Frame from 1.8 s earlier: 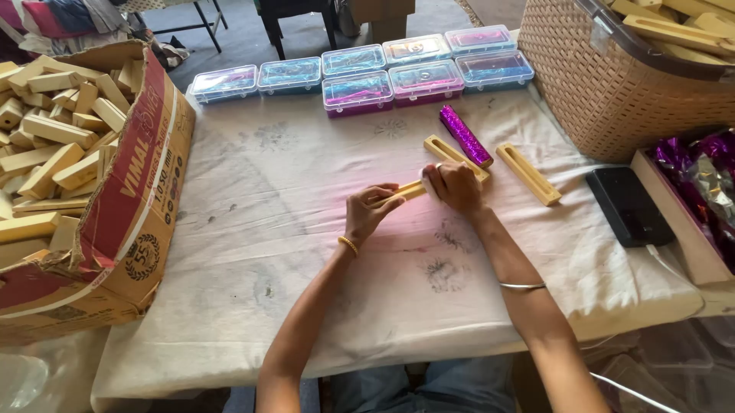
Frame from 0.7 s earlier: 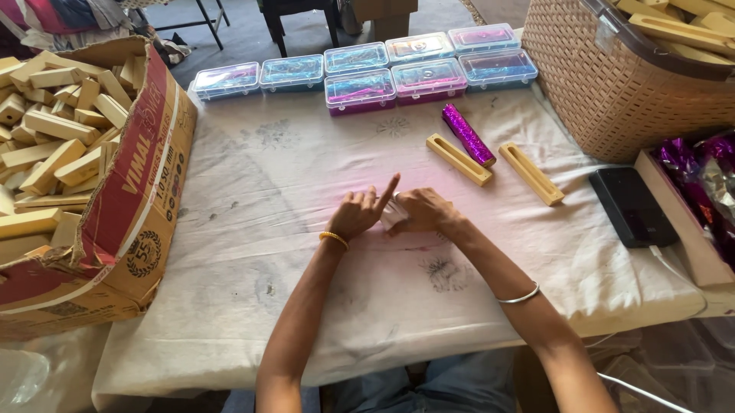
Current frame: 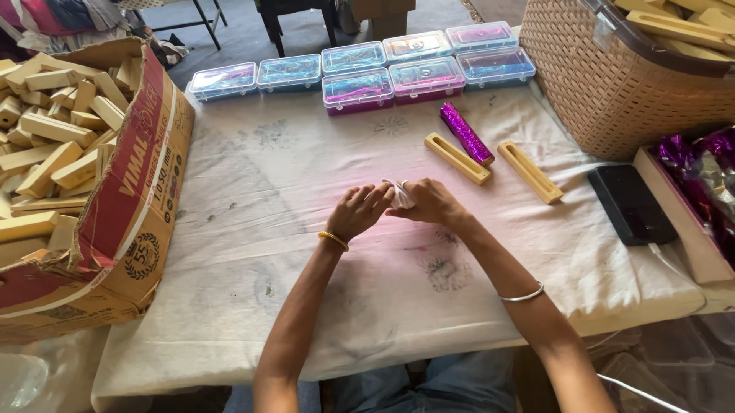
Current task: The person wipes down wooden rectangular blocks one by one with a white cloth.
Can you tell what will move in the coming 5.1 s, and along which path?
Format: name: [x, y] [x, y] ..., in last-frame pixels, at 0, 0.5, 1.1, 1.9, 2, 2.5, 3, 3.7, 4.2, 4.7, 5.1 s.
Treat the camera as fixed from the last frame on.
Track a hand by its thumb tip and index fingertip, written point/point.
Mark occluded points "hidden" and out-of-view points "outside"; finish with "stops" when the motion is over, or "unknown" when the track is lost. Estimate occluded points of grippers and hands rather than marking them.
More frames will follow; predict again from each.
slotted wooden block: [393, 196] [384, 191] [422, 195] [418, 188] [391, 183] [413, 193] [412, 213] [371, 186] [369, 191] [366, 170] [350, 166]
white cloth: [400, 193] [400, 190] [398, 196] [397, 190] [409, 182] [392, 194] [398, 197] [384, 195] [389, 207] [412, 179] [408, 162]
left hand: [384, 198]/[390, 187] [377, 195]/[374, 177] [393, 203]/[398, 187] [379, 177]/[369, 174] [364, 172]/[354, 172] [378, 183]/[374, 178] [382, 181]/[382, 175] [335, 167]/[335, 163] [350, 178]/[350, 179] [364, 174]/[336, 163] [355, 176]/[358, 172]
right hand: [387, 213]/[400, 194] [408, 195]/[408, 184] [403, 192]/[400, 184] [406, 176]/[408, 171] [419, 169]/[421, 163] [398, 198]/[395, 180] [390, 214]/[392, 216] [396, 198]/[398, 181] [386, 196]/[388, 185] [399, 176]/[397, 177] [407, 173]/[416, 156]

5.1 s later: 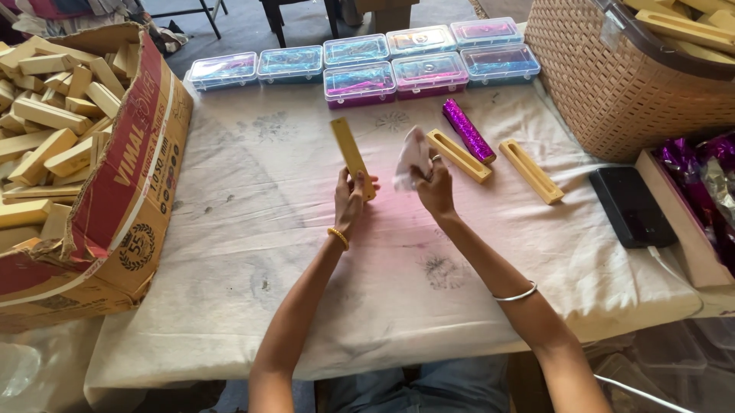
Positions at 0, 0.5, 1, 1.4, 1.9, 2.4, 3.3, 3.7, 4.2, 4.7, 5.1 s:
slotted wooden block: [354, 159] [387, 181] [386, 182] [386, 170] [405, 193] [411, 191] [386, 181] [389, 186] [397, 197] [408, 205] [386, 182]
white cloth: [412, 157] [405, 151] [394, 161] [381, 176] [413, 169] [422, 162] [410, 165] [399, 179] [397, 201] [390, 195] [400, 176]
left hand: [359, 170]/[361, 166] [361, 176]/[388, 186] [359, 176]/[387, 194] [357, 172]/[379, 196] [408, 207]/[400, 186] [405, 205]/[399, 187] [377, 186]/[366, 157] [371, 177]/[381, 154] [389, 188]/[395, 168] [388, 195]/[387, 163] [362, 181]/[359, 172]
right hand: [411, 168]/[420, 151] [396, 172]/[388, 145] [386, 182]/[372, 163] [375, 198]/[360, 182] [420, 165]/[425, 163] [435, 149]/[429, 169] [407, 169]/[416, 173] [398, 181]/[405, 182] [391, 187]/[399, 203] [375, 215]/[380, 191] [405, 186]/[405, 165]

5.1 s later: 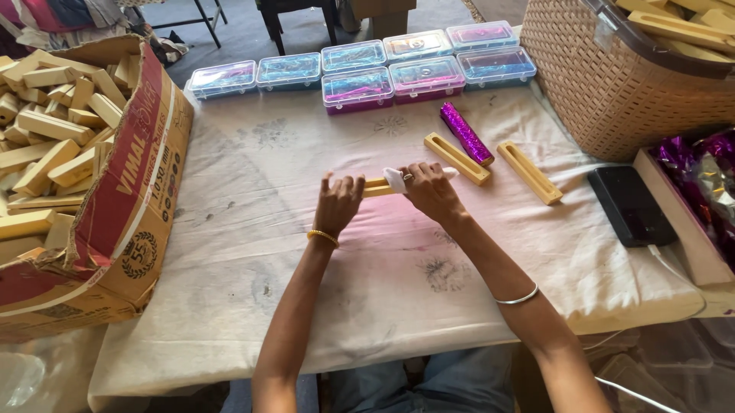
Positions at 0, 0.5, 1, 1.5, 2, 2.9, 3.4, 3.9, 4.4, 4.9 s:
slotted wooden block: [384, 186] [396, 197] [403, 195] [397, 199] [397, 196] [394, 198] [394, 193] [398, 194] [395, 199] [388, 187]
white cloth: [397, 179] [392, 190] [388, 194] [391, 194] [401, 188] [388, 194] [411, 179] [386, 198] [395, 192] [411, 178]
left hand: [360, 185]/[356, 176] [393, 205]/[375, 187] [395, 208]/[374, 198] [393, 211]/[374, 201] [391, 210]/[372, 199] [390, 209]/[371, 198] [388, 205]/[368, 196] [388, 205]/[370, 191] [387, 205]/[374, 192] [380, 199]/[361, 185]
right hand: [403, 189]/[403, 168] [401, 188]/[396, 177] [394, 189]/[387, 183] [397, 191]/[393, 184] [405, 183]/[405, 177] [392, 190]/[392, 185] [413, 181]/[418, 170] [393, 195]/[386, 182] [400, 193]/[395, 178] [419, 182]/[417, 164]

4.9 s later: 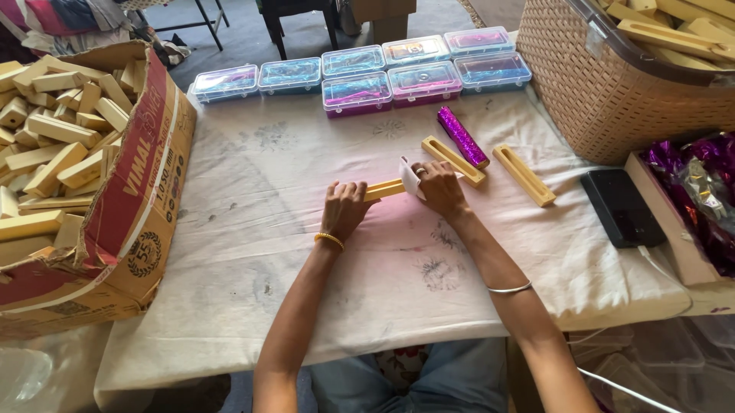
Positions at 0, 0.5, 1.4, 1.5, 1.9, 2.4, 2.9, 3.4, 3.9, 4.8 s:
slotted wooden block: [387, 188] [383, 189] [384, 198] [380, 200] [376, 197] [311, 165] [299, 175] stops
slotted wooden block: [454, 159] [454, 159] [454, 159] [454, 159] [454, 159] [452, 158] [381, 184] [383, 179] [388, 178] [394, 173]
white cloth: [410, 179] [403, 180] [396, 194] [399, 198] [396, 193] [439, 155] [384, 194] [391, 177] [390, 178] [380, 184]
left hand: [380, 200]/[361, 186] [373, 193]/[359, 183] [363, 189]/[363, 185] [357, 187]/[359, 185] [361, 196]/[347, 190] [304, 176]/[284, 176] [352, 186]/[329, 172] [370, 195]/[365, 177] [369, 196]/[361, 169] [370, 191]/[369, 171]
right hand: [418, 183]/[416, 165] [407, 188]/[407, 172] [387, 216]/[396, 200] [389, 224]/[390, 208] [393, 205]/[401, 191] [441, 164]/[449, 147] [394, 196]/[389, 175] [404, 179]/[403, 168] [394, 183]/[391, 176] [392, 188]/[383, 177]

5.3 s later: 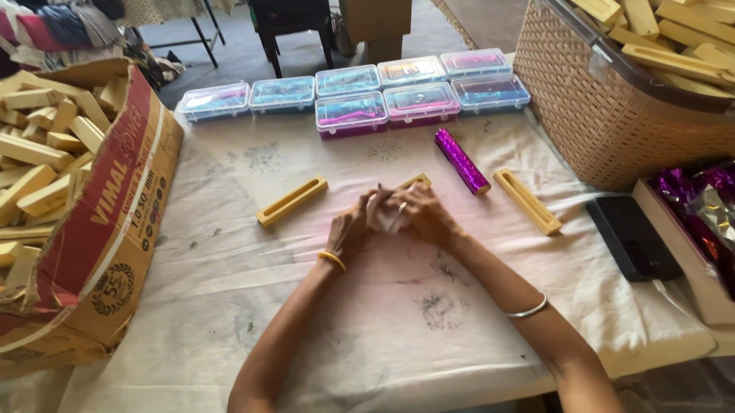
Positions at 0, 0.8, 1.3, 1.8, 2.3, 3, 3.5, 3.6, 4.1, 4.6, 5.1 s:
white cloth: [385, 210] [389, 197] [378, 199] [401, 179] [392, 180] [377, 181] [445, 155] [420, 163] [404, 182] [391, 188] [378, 203]
left hand: [374, 219]/[371, 189] [384, 207]/[368, 196] [374, 211]/[357, 190] [374, 202]/[363, 189] [378, 198]/[370, 179] [373, 196]/[362, 179] [367, 195]/[359, 174] [369, 195]/[361, 174] [365, 191]/[350, 169] [367, 196]/[355, 171] [382, 206]/[367, 173]
right hand: [396, 223]/[387, 203] [389, 200]/[394, 192] [383, 206]/[382, 196] [399, 185]/[411, 182] [397, 189]/[403, 182] [386, 195]/[389, 183] [447, 161]/[444, 168] [417, 173]/[418, 171] [398, 184]/[406, 176] [393, 191]/[400, 176] [387, 200]/[381, 188]

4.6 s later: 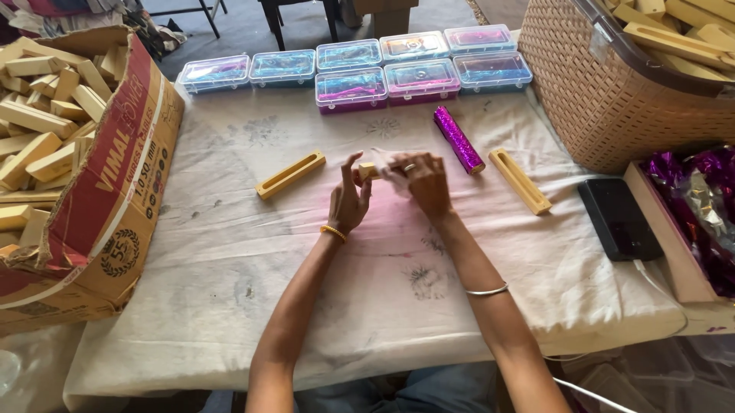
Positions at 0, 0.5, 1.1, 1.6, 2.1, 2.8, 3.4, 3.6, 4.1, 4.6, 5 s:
white cloth: [392, 170] [378, 184] [369, 176] [376, 177] [395, 167] [378, 173] [387, 172] [368, 181] [377, 173] [402, 166] [399, 164]
left hand: [368, 178]/[356, 151] [382, 188]/[368, 154] [376, 187]/[373, 172] [377, 189]/[376, 180] [376, 181]/[371, 163] [366, 177]/[364, 166] [365, 175]/[365, 167] [368, 179]/[363, 168] [369, 177]/[366, 170] [369, 174]/[365, 168] [363, 168]/[362, 164]
right hand: [394, 172]/[401, 157] [388, 182]/[382, 169] [377, 181]/[374, 166] [389, 176]/[383, 162] [403, 164]/[403, 151] [388, 175]/[386, 157] [397, 175]/[394, 154] [374, 183]/[368, 163] [384, 174]/[383, 159] [407, 176]/[406, 153] [406, 170]/[403, 151]

